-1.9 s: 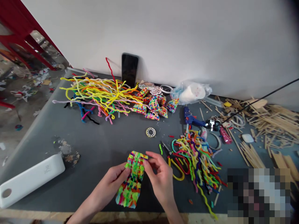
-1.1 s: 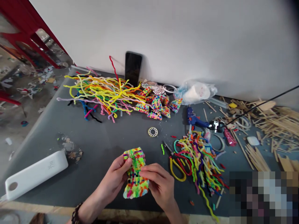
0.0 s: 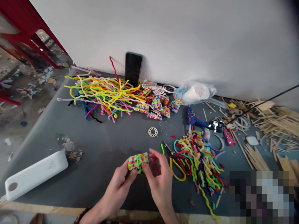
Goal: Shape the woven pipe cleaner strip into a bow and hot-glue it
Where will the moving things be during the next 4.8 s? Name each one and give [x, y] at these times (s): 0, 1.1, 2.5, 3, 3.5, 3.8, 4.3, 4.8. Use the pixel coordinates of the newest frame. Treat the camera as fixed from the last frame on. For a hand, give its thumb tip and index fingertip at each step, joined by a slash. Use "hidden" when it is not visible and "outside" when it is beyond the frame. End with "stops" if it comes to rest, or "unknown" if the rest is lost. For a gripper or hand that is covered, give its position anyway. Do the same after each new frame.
multicolored woven pipe cleaner strip: [138, 163] [136, 155] [144, 163] [143, 163] [136, 162] [140, 169] [130, 163] [135, 168]
left hand: [138, 169]/[142, 160] [137, 161]/[136, 161] [138, 171]/[140, 167] [134, 169]/[138, 165] [132, 163]/[133, 158] [138, 170]/[136, 169] [126, 160]/[127, 159] [131, 164]/[132, 165]
right hand: [144, 162]/[147, 154] [142, 162]/[140, 156] [152, 157]/[149, 159] [152, 161]/[150, 161] [144, 166]/[143, 160] [149, 164]/[143, 168] [141, 164]/[138, 165] [145, 170]/[142, 166]

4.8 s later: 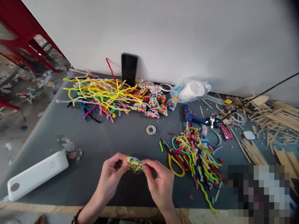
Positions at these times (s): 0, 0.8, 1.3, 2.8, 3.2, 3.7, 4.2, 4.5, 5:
multicolored woven pipe cleaner strip: [134, 165] [136, 167] [139, 170] [139, 176] [138, 179] [139, 179] [137, 177] stops
left hand: [130, 161]/[131, 162] [138, 183]/[137, 152] [140, 186]/[139, 154] [140, 187]/[138, 165] [137, 187]/[138, 169] [139, 191]/[139, 178] [136, 189]/[137, 185] [136, 192]/[138, 189] [139, 194]/[139, 194]
right hand: [143, 166]/[141, 163] [137, 181]/[140, 152] [138, 186]/[142, 154] [138, 193]/[140, 166] [137, 192]/[140, 171] [141, 193]/[141, 179] [137, 200]/[140, 186] [139, 200]/[140, 190] [143, 198]/[139, 193]

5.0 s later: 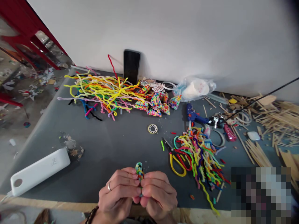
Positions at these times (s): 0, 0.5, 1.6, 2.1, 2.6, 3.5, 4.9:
multicolored woven pipe cleaner strip: [140, 175] [146, 177] [140, 168] [141, 174] [138, 160] [139, 167] [140, 179]
left hand: [140, 194]/[141, 193] [142, 194]/[140, 171] [138, 174]/[137, 157] [138, 177]/[139, 162] [137, 170]/[139, 159] [136, 171]/[141, 156] [124, 219]/[138, 203]
right hand: [145, 198]/[141, 193] [146, 190]/[146, 170] [137, 182]/[140, 158] [139, 183]/[142, 160] [134, 178]/[138, 157] [142, 172]/[141, 163] unknown

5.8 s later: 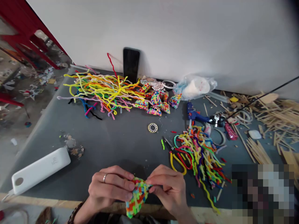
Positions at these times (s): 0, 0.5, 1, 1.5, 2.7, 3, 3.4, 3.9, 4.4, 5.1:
multicolored woven pipe cleaner strip: [137, 195] [136, 192] [136, 164] [141, 170] [135, 168] [138, 172] [137, 172] [142, 177] [141, 176] [145, 173]
blue hot glue gun: [194, 115] [194, 115] [194, 115] [194, 115] [194, 115] [194, 115] [194, 115] [194, 115] [194, 115] [207, 125]
left hand: [126, 196]/[133, 198] [125, 190]/[134, 197] [129, 163]/[125, 165] [133, 169]/[129, 174] [139, 173]/[135, 156] [138, 180]/[140, 163] [138, 173]/[143, 171] [141, 175]/[144, 171] [138, 172]/[139, 170] [141, 167]/[141, 163]
right hand: [150, 188]/[146, 184] [145, 187]/[143, 182] [149, 176]/[145, 172] [154, 174]/[149, 174] [146, 179]/[147, 165] [148, 174]/[144, 170] [146, 174]/[141, 173] [150, 173]/[141, 165] [200, 120]/[195, 111] [211, 132]/[204, 121]

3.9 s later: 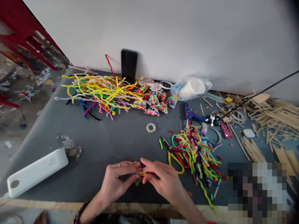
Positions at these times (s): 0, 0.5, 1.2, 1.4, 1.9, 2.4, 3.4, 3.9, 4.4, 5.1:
multicolored woven pipe cleaner strip: [141, 176] [140, 175] [144, 172] [143, 159] [143, 153] [136, 156] [151, 173] [156, 164] [160, 159] [159, 161]
blue hot glue gun: [191, 115] [191, 115] [202, 124] [188, 140] [181, 155] [174, 158] [179, 148] [179, 156] [183, 156] [194, 163]
left hand: [139, 174]/[142, 170] [136, 171]/[137, 170] [139, 166]/[140, 163] [139, 157]/[138, 155] [139, 154]/[139, 151] [138, 156]/[143, 155] [155, 173]/[147, 159] [166, 175]/[163, 158] [165, 156]/[166, 148] [155, 150]/[161, 148]
right hand: [149, 172]/[140, 163] [197, 120]/[191, 111] [206, 131]/[200, 121] [197, 145]/[186, 133] [175, 161]/[175, 154] [176, 155]/[174, 153] [181, 151]/[178, 144] [181, 159]/[172, 156] [176, 157]/[175, 159] [182, 159]/[176, 156]

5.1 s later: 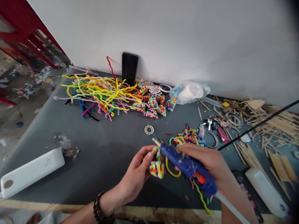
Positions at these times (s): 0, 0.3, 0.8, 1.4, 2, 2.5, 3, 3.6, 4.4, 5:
multicolored woven pipe cleaner strip: [156, 164] [151, 171] [148, 172] [151, 176] [149, 175] [149, 176] [152, 173] [150, 171] [150, 166] [149, 166]
blue hot glue gun: [189, 167] [195, 162] [200, 177] [198, 185] [195, 194] [198, 200] [193, 193] [202, 189] [191, 175] [190, 172]
left hand: [153, 153]/[158, 151] [154, 169]/[154, 149] [151, 164]/[148, 158] [156, 168]/[158, 167] [157, 171]/[155, 166] [156, 166]/[151, 164] [156, 160]/[156, 159] [142, 155]/[150, 157] [143, 153]/[151, 155] [142, 154]/[151, 154]
right hand: [179, 163]/[173, 159] [181, 157]/[179, 152] [184, 178]/[185, 168] [185, 195]/[184, 174] [185, 188]/[181, 177] [185, 184]/[181, 183] [181, 184]/[180, 182] [188, 195]/[182, 164] [178, 173]/[188, 167] [178, 170]/[195, 170]

